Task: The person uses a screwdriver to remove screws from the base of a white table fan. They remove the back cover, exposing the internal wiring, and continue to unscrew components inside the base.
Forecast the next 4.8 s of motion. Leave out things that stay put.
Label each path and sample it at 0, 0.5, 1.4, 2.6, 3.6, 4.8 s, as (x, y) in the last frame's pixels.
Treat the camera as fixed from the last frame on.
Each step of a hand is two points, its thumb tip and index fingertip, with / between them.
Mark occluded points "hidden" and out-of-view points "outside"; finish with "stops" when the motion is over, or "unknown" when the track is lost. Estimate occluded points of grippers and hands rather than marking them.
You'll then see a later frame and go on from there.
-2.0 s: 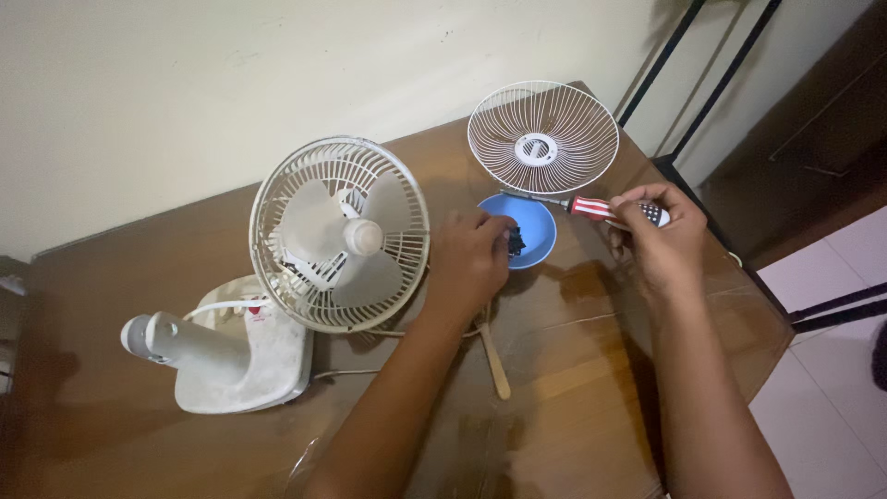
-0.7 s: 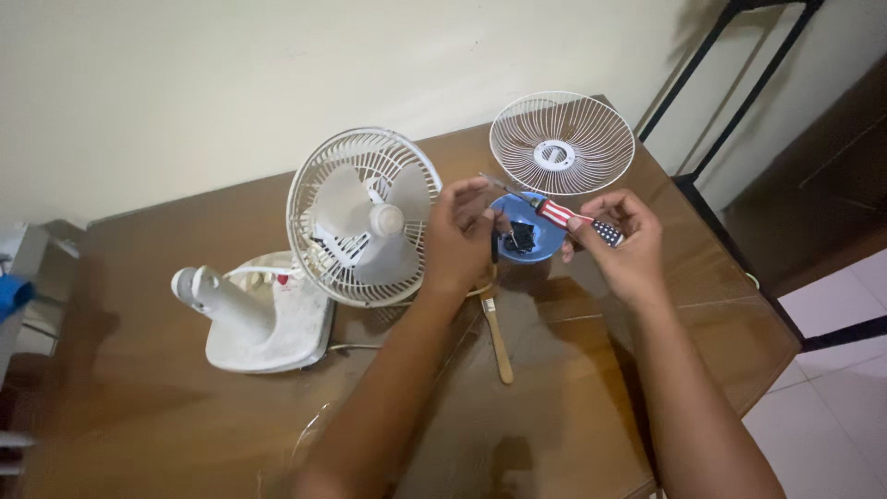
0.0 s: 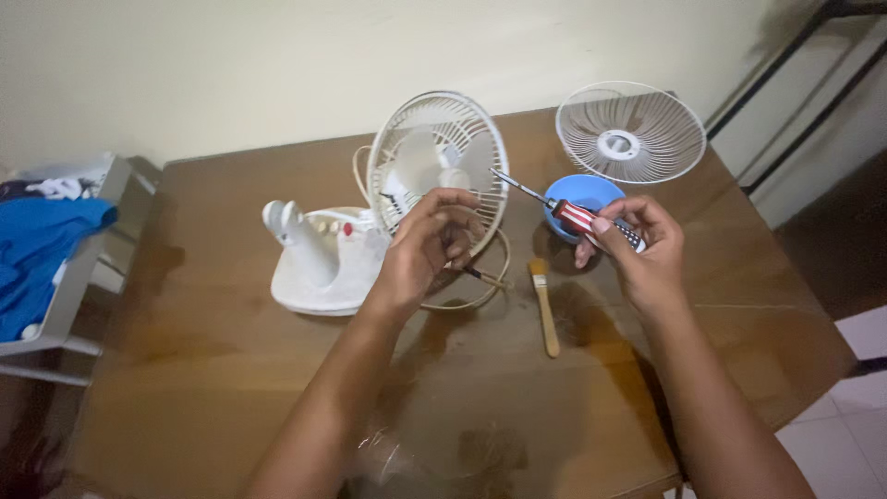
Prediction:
flag-patterned screwdriver: (570, 215) (508, 228) (390, 264) (446, 216) (466, 210) (396, 180)
white fan base with black underside: (326, 266) (326, 266) (349, 274) (404, 273) (401, 247) (356, 235)
white fan head with blades and rear grille: (438, 175) (438, 175) (425, 183) (419, 148) (416, 149) (402, 126)
beige power cord: (480, 301) (480, 301) (480, 301) (480, 301) hidden (370, 237)
left hand: (443, 218)/(471, 204) (396, 255)/(407, 250) (292, 249)/(261, 250) (366, 271)/(343, 238) (297, 186)/(334, 176) (305, 228)/(258, 190)
right hand: (597, 222)/(604, 217) (540, 238)/(535, 230) (391, 283)/(388, 267) (438, 226)/(439, 208) (453, 221)/(460, 210) (386, 189)/(392, 177)

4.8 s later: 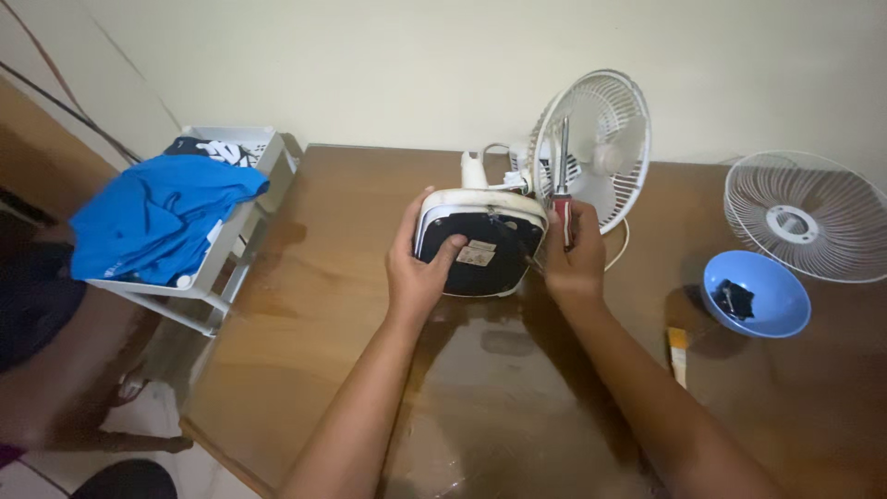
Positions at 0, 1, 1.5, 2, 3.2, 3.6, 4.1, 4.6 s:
flag-patterned screwdriver: (563, 208) (667, 166) (685, 200) (639, 267) (584, 332) (565, 343) (590, 328) (576, 322)
white fan base with black underside: (480, 245) (473, 250) (490, 273) (510, 297) (479, 288) (476, 290) (466, 285) (464, 283)
white fan head with blades and rear grille: (588, 155) (576, 169) (575, 169) (579, 195) (560, 227) stops
beige power cord: (536, 265) (593, 216) (614, 275) (596, 400) (557, 355) stops
left hand: (465, 236)/(431, 190) (447, 241)/(426, 199) (455, 267)/(436, 228) (489, 283)/(459, 222) (463, 296)/(419, 236) (460, 286)/(417, 239) (452, 282)/(405, 241) (453, 280)/(404, 240)
right hand: (551, 216)/(558, 204) (662, 175)/(650, 174) (666, 214)/(667, 211) (624, 282)/(642, 261) (584, 347)/(595, 311) (573, 361)/(577, 330) (603, 354)/(606, 318) (589, 342)/(583, 309)

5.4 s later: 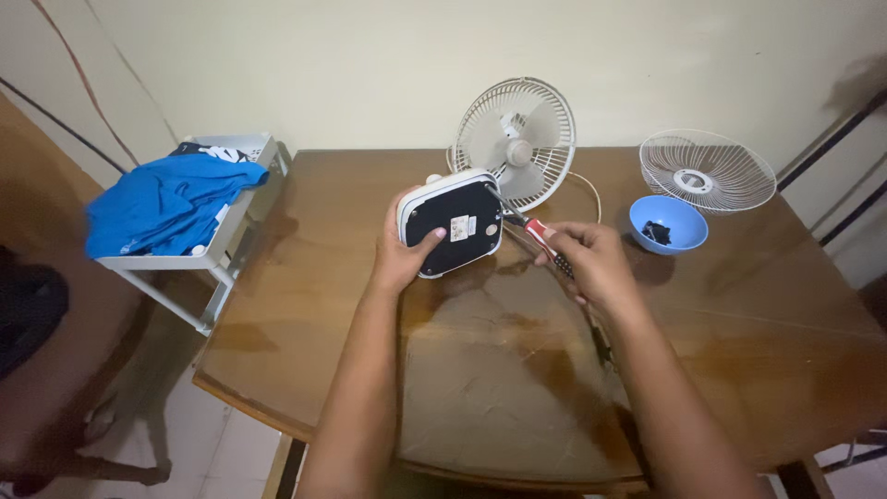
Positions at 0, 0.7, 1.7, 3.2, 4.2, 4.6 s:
right hand: (549, 236)/(538, 234) (535, 239)/(535, 213) (543, 236)/(554, 223) (540, 233)/(558, 209) (545, 225)/(563, 216) (542, 233)/(572, 208)

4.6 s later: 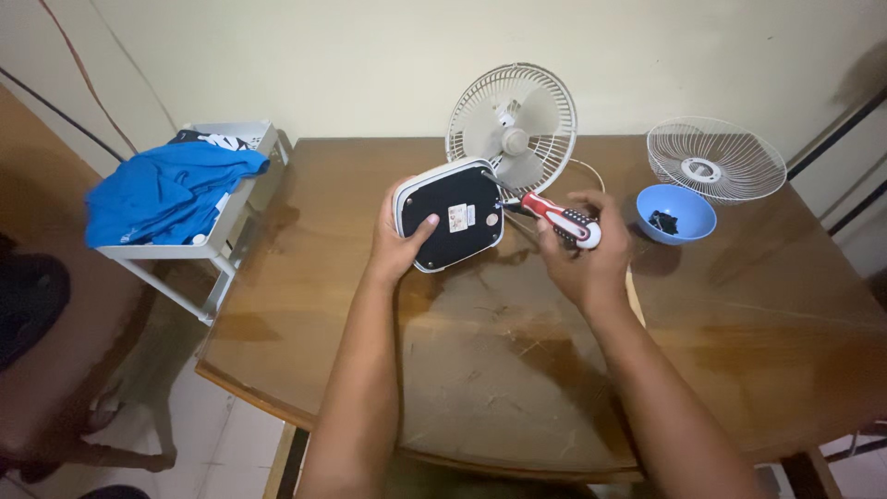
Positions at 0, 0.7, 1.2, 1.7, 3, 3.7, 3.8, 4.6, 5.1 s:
left hand: (439, 217)/(415, 177) (439, 220)/(414, 184) (440, 216)/(415, 178) (438, 221)/(404, 164) (482, 196)/(472, 168) stops
right hand: (545, 222)/(576, 197) (559, 218)/(572, 219) (560, 219)/(577, 221) (550, 223)/(575, 200) (541, 216)/(574, 194) (546, 214)/(575, 196) (547, 203)/(569, 202) (546, 218)/(571, 188) (555, 222)/(575, 191)

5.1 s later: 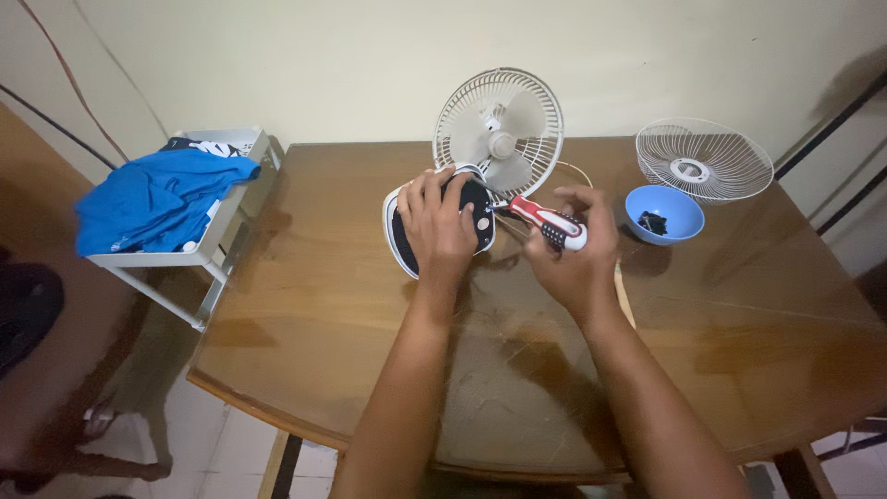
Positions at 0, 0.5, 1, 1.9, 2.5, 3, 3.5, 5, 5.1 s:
flag-patterned screwdriver: (525, 209) (525, 212) (522, 216) (546, 212) stops
left hand: (471, 209)/(464, 174) (476, 190)/(465, 178) (474, 188)/(467, 183) (471, 184)/(465, 182) (477, 189)/(465, 190) stops
right hand: (543, 230)/(563, 199) (537, 227)/(552, 212) (538, 225)/(551, 211) (568, 220)/(578, 216) stops

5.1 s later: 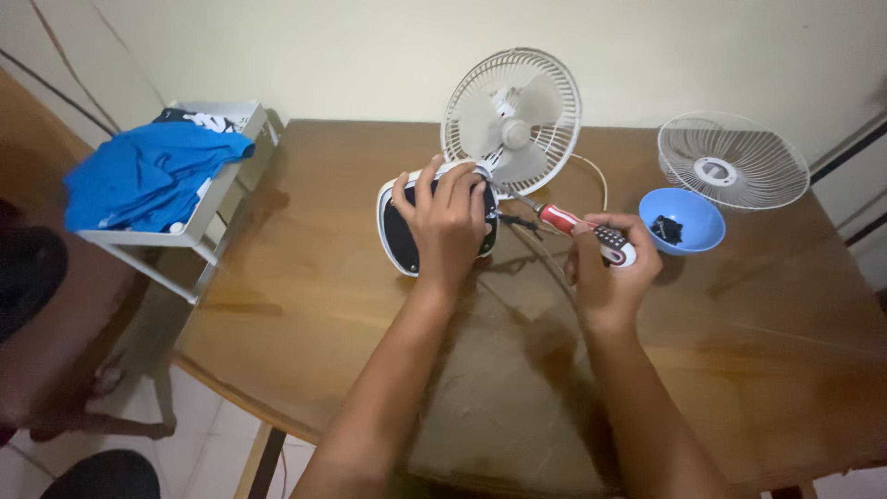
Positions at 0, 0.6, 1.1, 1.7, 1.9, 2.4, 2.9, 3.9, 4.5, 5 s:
flag-patterned screwdriver: (557, 218) (557, 220) (556, 216) (609, 201) (668, 194) (730, 205) (713, 204) (562, 231) (554, 259) (576, 259)
white fan base with black underside: (437, 219) (440, 220) (439, 219) (427, 223) (427, 223) (427, 223) (427, 223) (448, 218) (447, 214) (455, 210)
small metal screw: hidden hidden hidden (538, 200) (565, 209) hidden hidden hidden hidden hidden
left hand: (478, 186)/(473, 181) (484, 189)/(473, 185) (483, 185)/(476, 186) (538, 204)/(529, 195) (564, 217)/(559, 199) (657, 229)/(665, 202) (657, 227)/(654, 222) (465, 211)/(437, 172) (472, 229)/(437, 180) (462, 216)/(429, 176)
right hand: (579, 226)/(590, 226) (582, 226)/(591, 226) (581, 224)/(590, 222) (632, 215)/(646, 215) (691, 207)/(709, 210) (753, 220)/(762, 223) (738, 215)/(748, 217) (576, 248)/(583, 228) (549, 271)/(550, 257) (579, 269)/(578, 250)

